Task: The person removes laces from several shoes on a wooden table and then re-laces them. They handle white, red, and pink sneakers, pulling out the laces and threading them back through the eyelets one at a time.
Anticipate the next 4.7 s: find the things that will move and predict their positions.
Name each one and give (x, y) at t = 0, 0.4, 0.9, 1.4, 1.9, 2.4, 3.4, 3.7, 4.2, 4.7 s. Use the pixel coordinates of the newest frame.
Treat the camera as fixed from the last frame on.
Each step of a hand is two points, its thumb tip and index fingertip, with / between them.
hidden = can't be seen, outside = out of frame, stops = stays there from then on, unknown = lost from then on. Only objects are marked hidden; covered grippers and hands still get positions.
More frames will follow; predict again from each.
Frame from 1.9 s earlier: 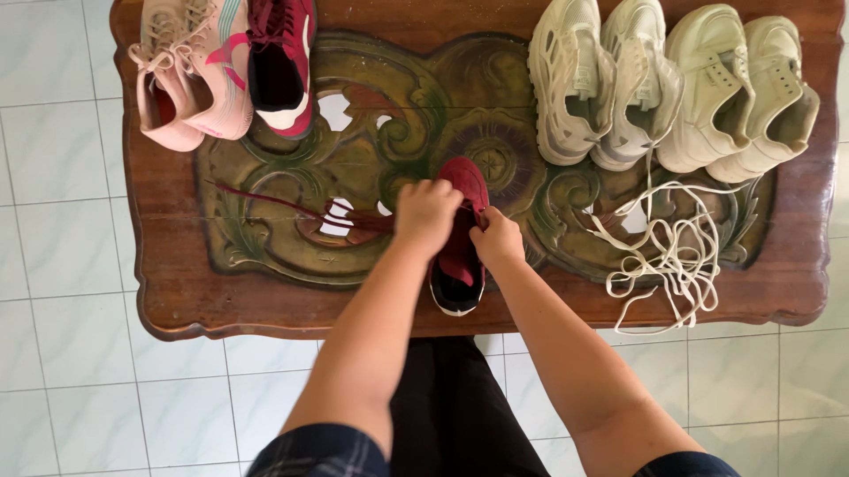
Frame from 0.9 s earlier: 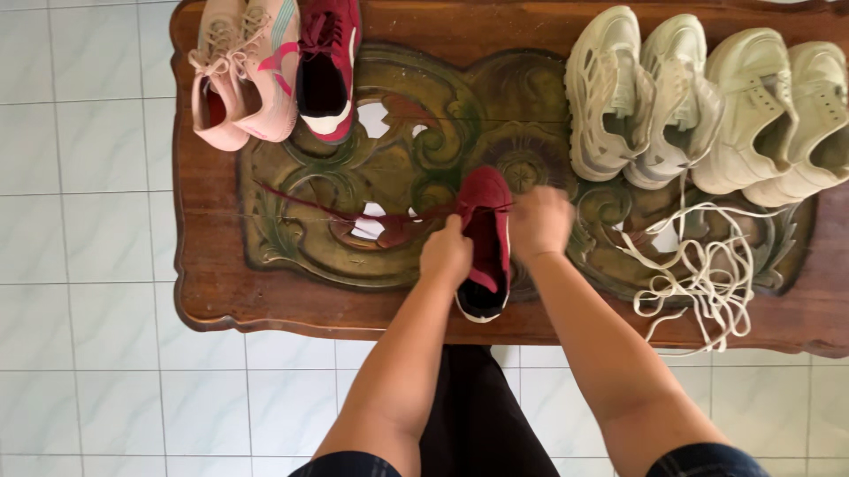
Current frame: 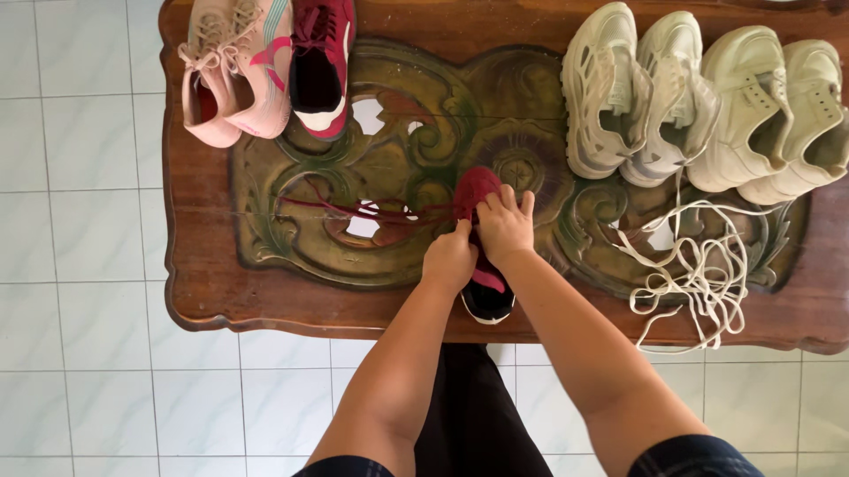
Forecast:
red sneaker: (484, 245) (479, 242) (476, 246) (481, 246) (483, 240) (478, 242) (471, 247) stops
maroon shoelace: (405, 216) (452, 208) (450, 209) (497, 212) (497, 216) (499, 207) (529, 243) (522, 215) (507, 224) (503, 291)
left hand: (469, 244)/(466, 231) (460, 240)/(455, 230) (464, 245)/(461, 231) (470, 243)/(460, 227) (474, 239)/(449, 204) (457, 251)/(440, 236) (461, 253)/(442, 237) (473, 245)/(456, 226) stops
right hand: (481, 222)/(484, 212) (551, 207)/(558, 202) (486, 223)/(483, 215) (556, 216)/(576, 193) (484, 234)/(482, 210) (482, 305)/(486, 301) (769, 273)/(790, 285) (522, 246)/(530, 211) (487, 253)/(486, 249) (484, 303)/(477, 302)

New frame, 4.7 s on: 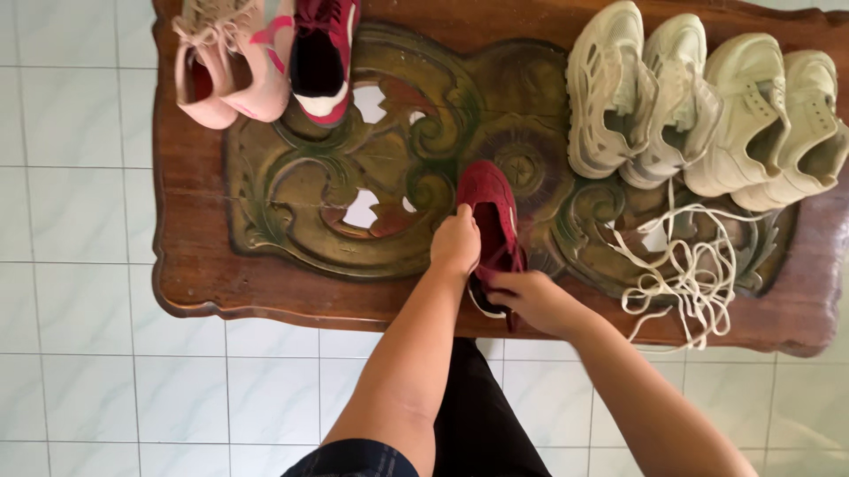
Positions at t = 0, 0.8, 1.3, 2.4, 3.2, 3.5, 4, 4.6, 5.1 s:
red sneaker: (488, 237) (504, 243) (536, 120) (553, 76) stops
red sneaker: (324, 53) (324, 53) (324, 53) (443, 175) (490, 236) stops
maroon shoelace: (516, 281) (711, 244) stops
maroon shoelace: (320, 13) (320, 13) (320, 13) (445, 157) (499, 219) (504, 223) (498, 226) stops
left hand: (471, 216)/(466, 216) (485, 283)/(469, 257) (446, 167)/(427, 140) (442, 256)/(441, 248) (487, 261)/(484, 236) (482, 252)/(486, 243) (393, 219)/(369, 218) (477, 235)/(480, 230) (472, 228)/(467, 228)
right hand: (492, 292)/(484, 291) (567, 271)/(592, 249) (558, 176)/(562, 168) (550, 329)/(548, 321) (496, 232)/(502, 228) (533, 218)/(540, 195) (599, 241)/(616, 224) (502, 254)/(523, 252) (503, 256)/(514, 257)

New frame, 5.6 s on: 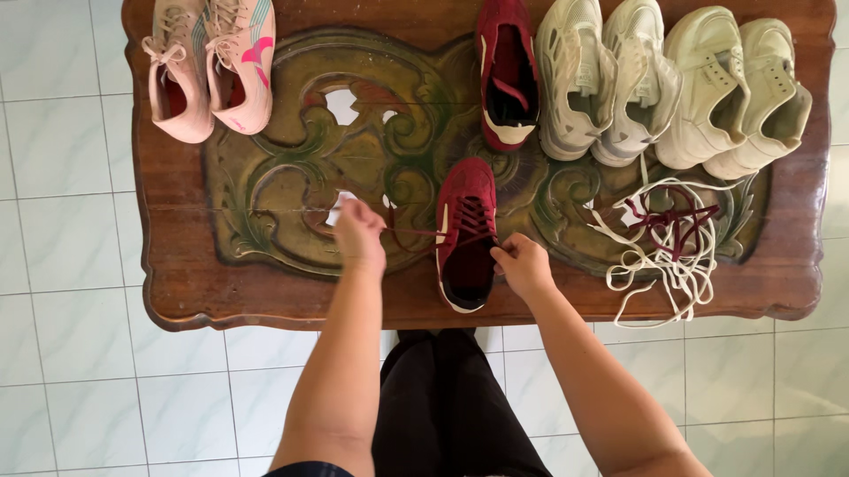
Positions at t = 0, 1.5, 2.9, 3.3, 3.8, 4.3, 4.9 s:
left hand: (393, 201)/(393, 208) (459, 253)/(453, 248) (423, 210)/(425, 215) (434, 229)/(430, 212) (426, 222)/(425, 225) (458, 249)/(451, 235) (453, 250)/(447, 238)
right hand: (494, 250)/(501, 252) (571, 239)/(579, 239) (488, 241)/(496, 240) (486, 240)/(496, 240) (491, 236)/(497, 229) (475, 233)/(477, 232) (462, 239)/(463, 231)

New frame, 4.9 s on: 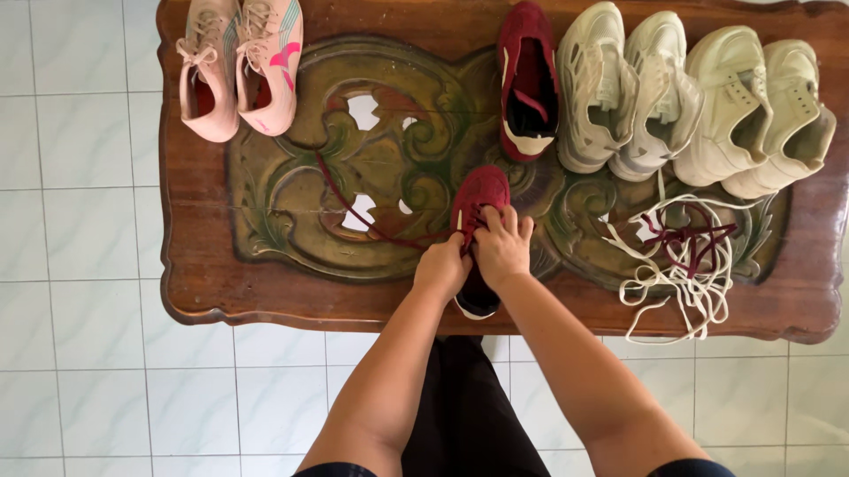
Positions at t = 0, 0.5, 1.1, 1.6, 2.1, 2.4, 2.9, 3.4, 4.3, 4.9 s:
maroon shoelace: (478, 221) (485, 225) (485, 218) (487, 219) (469, 223) (480, 218) (432, 216) (479, 220) stops
left hand: (466, 256)/(460, 245) (466, 255)/(459, 244) (485, 226)/(487, 225) (492, 239)/(499, 229) (410, 213)/(399, 197) (495, 237)/(495, 234) (408, 230)/(369, 214) (467, 252)/(464, 243) stops
right hand: (476, 246)/(477, 238) (588, 233)/(603, 224) (501, 244)/(512, 243) (500, 245)/(511, 247) (502, 245)/(510, 248) (501, 244)/(509, 246) (497, 247)/(506, 231) (542, 218)/(547, 214) (557, 239)/(581, 220) (561, 232)/(562, 233)

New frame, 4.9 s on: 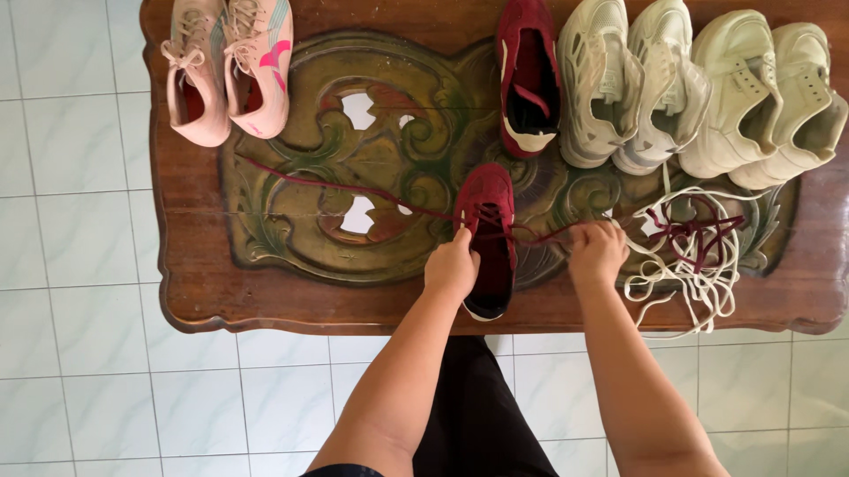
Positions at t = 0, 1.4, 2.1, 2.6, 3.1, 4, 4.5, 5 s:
maroon shoelace: (484, 223) (485, 212) (483, 212) (462, 214) (454, 215) (449, 217) (453, 219) (477, 216)
left hand: (472, 254)/(467, 242) (471, 223)/(468, 208) (492, 229)/(492, 225) (427, 215)/(416, 203) (414, 219)/(410, 219) (470, 246)/(463, 233) stops
right hand: (564, 228)/(564, 229) (502, 241)/(514, 248) (501, 241)/(510, 249) (502, 239)/(512, 248) (505, 237)/(512, 248) (525, 208)/(529, 206) (496, 233)/(495, 229) (514, 231)/(513, 217)

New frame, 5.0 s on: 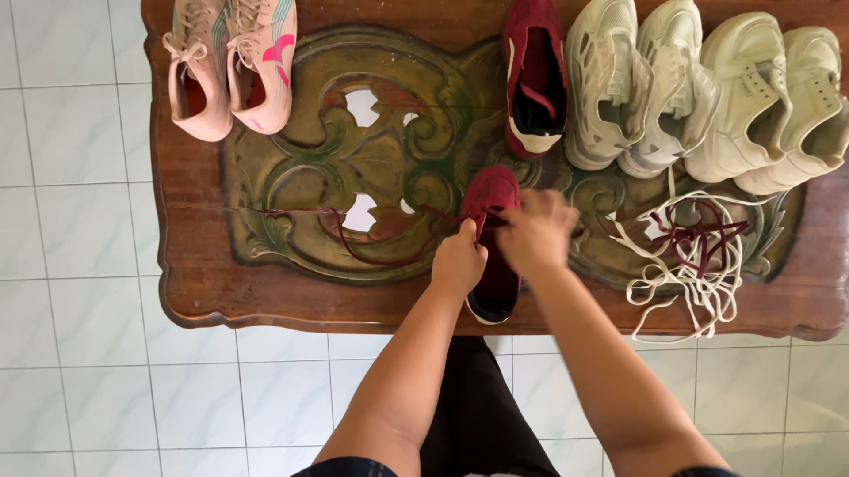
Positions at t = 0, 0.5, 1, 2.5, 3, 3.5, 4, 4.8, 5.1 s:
maroon shoelace: (480, 216) (491, 214) (491, 214) (443, 224) (416, 227) (381, 217) (419, 215) (442, 210) (424, 208)
left hand: (479, 248)/(471, 236) (478, 247)/(469, 227) (501, 213)/(505, 205) (388, 202)/(388, 202) (482, 218)/(484, 215) (413, 224)/(382, 201) (479, 241)/(474, 223) (466, 241)/(461, 221) (469, 241)/(463, 221)
right hand: (517, 232)/(516, 217) (653, 241)/(653, 239) (502, 244)/(523, 218) (507, 238)/(517, 236) (508, 238)/(517, 235) (499, 235)/(507, 224) (539, 201)/(546, 199) (556, 215)/(557, 197) (492, 217)/(488, 213)

